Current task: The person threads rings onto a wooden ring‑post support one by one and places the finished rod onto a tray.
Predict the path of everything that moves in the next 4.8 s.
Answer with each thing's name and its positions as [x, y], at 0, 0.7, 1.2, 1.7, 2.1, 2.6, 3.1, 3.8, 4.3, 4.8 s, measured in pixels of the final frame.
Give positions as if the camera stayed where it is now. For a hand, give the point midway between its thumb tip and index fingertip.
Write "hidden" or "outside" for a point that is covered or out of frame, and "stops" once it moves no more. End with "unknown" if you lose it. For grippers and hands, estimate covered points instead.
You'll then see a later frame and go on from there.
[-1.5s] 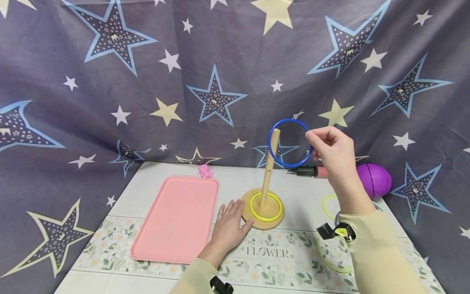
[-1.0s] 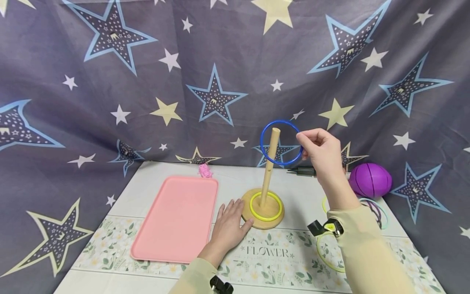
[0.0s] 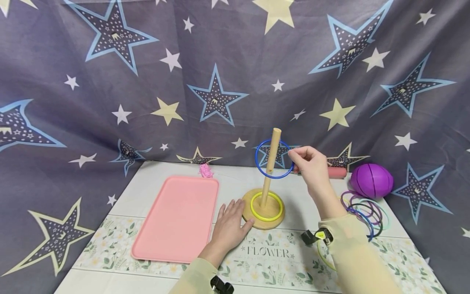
blue plastic ring: [275, 158] [270, 177] [268, 187] [267, 196] [267, 201] stops
right hand: [284, 153] [279, 171] [276, 180] [275, 189] [275, 194] [274, 196] [274, 197] [276, 196] [285, 196] [301, 203]

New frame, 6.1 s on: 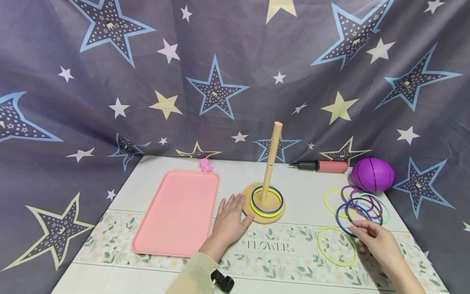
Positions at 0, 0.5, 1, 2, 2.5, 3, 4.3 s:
yellow-green plastic ring: [337, 247] [337, 247] [337, 247] [337, 247] [343, 256] [348, 261] [340, 220]
right hand: [344, 223] [348, 232] [345, 237] [342, 239] [342, 240] [343, 240] [344, 203]

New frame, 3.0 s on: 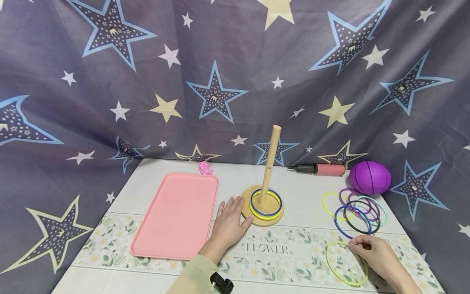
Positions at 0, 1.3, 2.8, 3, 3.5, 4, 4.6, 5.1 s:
yellow-green plastic ring: [347, 263] [338, 222] [302, 150] [299, 146] [287, 139] [281, 141] [279, 146] [277, 153]
right hand: [341, 243] [342, 205] [314, 143] [311, 138] [299, 133] [294, 134] [290, 141] [288, 149]

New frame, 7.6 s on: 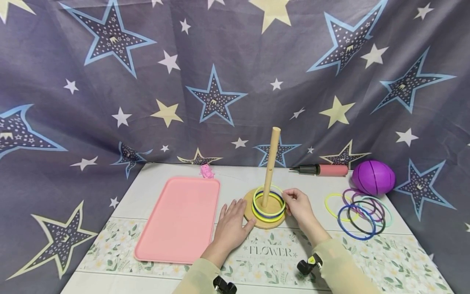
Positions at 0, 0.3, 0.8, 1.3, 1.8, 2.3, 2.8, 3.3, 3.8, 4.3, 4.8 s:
right hand: [277, 193] [278, 194] [278, 195] [288, 194] [313, 200] [336, 207] [352, 212] [362, 216] [366, 216] stops

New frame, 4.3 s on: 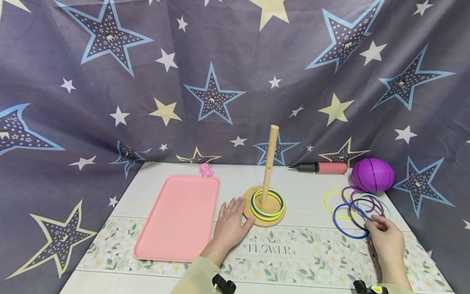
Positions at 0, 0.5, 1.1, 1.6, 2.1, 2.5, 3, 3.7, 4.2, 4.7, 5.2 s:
blue plastic ring: [352, 220] [351, 221] [351, 220] [350, 213] [348, 202] [343, 190] [331, 171] [314, 147] [294, 138] [282, 140] [277, 147]
right hand: [365, 217] [364, 217] [363, 216] [360, 210] [358, 199] [353, 185] [343, 166] [327, 140] [308, 130] [295, 131] [290, 140]

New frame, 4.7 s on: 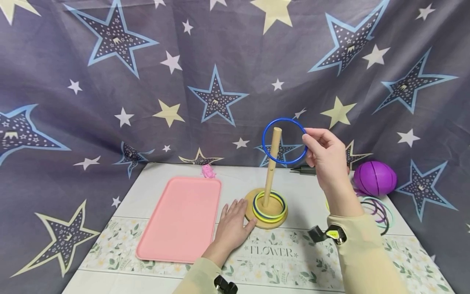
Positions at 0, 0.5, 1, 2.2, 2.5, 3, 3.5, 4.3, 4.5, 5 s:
blue plastic ring: [285, 141] [280, 149] [278, 166] [271, 196] [270, 199] stops
right hand: [298, 133] [293, 141] [288, 160] [280, 189] [279, 192] [278, 195] [278, 196] [302, 196] [309, 197] [337, 200]

